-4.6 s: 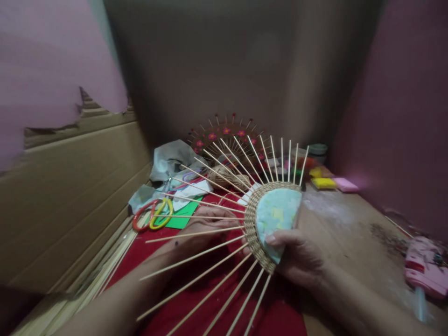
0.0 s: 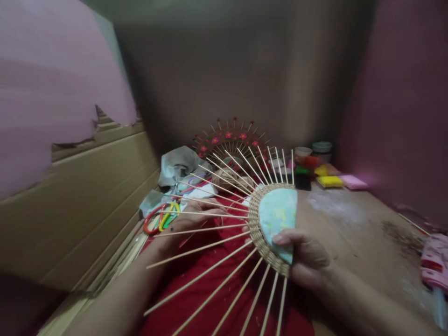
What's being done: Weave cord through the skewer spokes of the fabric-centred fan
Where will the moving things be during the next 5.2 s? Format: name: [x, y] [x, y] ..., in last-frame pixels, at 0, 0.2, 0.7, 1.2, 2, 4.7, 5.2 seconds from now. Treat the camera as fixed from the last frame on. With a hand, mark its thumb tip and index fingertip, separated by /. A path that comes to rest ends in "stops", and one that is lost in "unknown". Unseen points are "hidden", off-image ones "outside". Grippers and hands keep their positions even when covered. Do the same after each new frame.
fabric-centred fan with skewer spokes: [258, 222] [261, 220] [265, 219] [265, 220] [264, 220] [284, 225] [273, 226]
thin tan weaving cord: hidden [224, 208] [221, 200] [221, 199] [221, 200] hidden hidden
left hand: [225, 214]/[227, 216] [213, 207]/[215, 207] [199, 195]/[198, 196] [197, 191]/[197, 192] [197, 190]/[197, 190] [246, 212]/[254, 206] [235, 212]/[246, 206]
right hand: [278, 246]/[260, 219] [278, 240]/[264, 216] [278, 231]/[271, 216] stops

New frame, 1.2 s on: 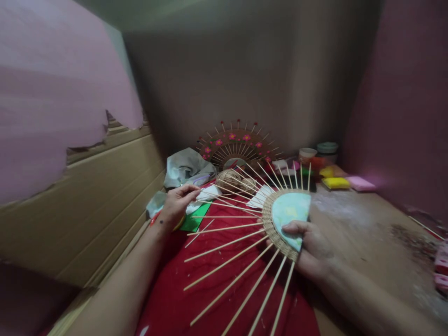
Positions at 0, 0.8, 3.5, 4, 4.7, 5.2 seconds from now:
fabric-centred fan with skewer spokes: [270, 221] [268, 221] [289, 227] [278, 228] [261, 254] [257, 263]
thin tan weaving cord: [225, 200] [225, 201] hidden hidden [265, 225] [253, 228]
left hand: [203, 192]/[202, 193] [203, 191]/[202, 191] [251, 213]/[259, 207] [240, 213]/[251, 207] [232, 217]/[228, 210] [243, 228]/[251, 218]

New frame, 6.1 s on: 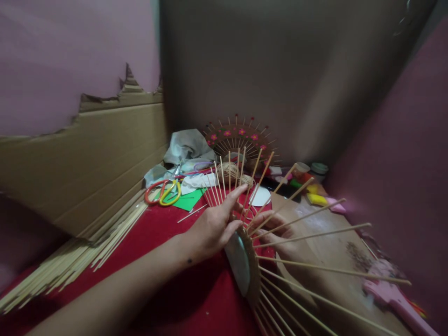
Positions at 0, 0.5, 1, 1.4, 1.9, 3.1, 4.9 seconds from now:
thin tan weaving cord: [249, 215] [250, 218] [251, 225] [261, 220] [270, 203] [273, 220] [268, 237]
left hand: [239, 228]/[243, 189] [240, 222]/[249, 213] [241, 226]/[245, 225] [238, 227]/[243, 230] [239, 226]/[244, 230] [242, 225]/[245, 229] [247, 236]/[248, 239]
right hand: [256, 230]/[257, 227] [256, 230]/[255, 227] [258, 237]/[258, 230] [269, 231]/[266, 227] [302, 186]/[303, 177] [303, 221]/[295, 223] [275, 240]/[274, 245]

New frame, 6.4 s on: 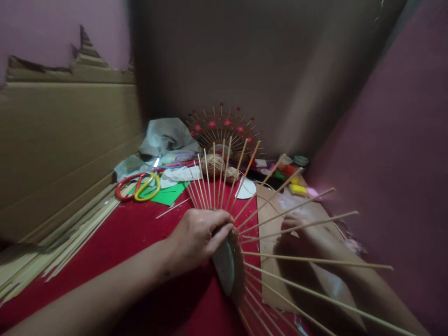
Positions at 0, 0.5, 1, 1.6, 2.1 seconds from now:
thin tan weaving cord: [266, 235] [258, 221] [250, 216] stops
left hand: [230, 226]/[232, 231] [231, 227]/[234, 230] [224, 229]/[235, 223] [236, 240]/[244, 231] [238, 235]/[239, 236]
right hand: [282, 232]/[281, 236] [248, 235]/[244, 237] [245, 242]/[244, 239] [242, 244]/[243, 241] [249, 248]/[247, 246]

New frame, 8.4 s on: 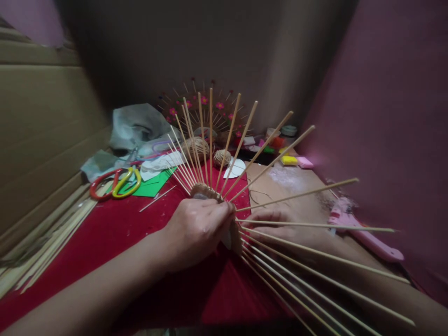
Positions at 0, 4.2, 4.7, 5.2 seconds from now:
fabric-centred fan with skewer spokes: [228, 213] [266, 193] [218, 188] [218, 187]
thin tan weaving cord: [260, 200] hidden [260, 192] [267, 187]
left hand: [227, 219]/[229, 221] [296, 214]/[295, 214] [228, 187]/[231, 191] [233, 187]/[228, 193]

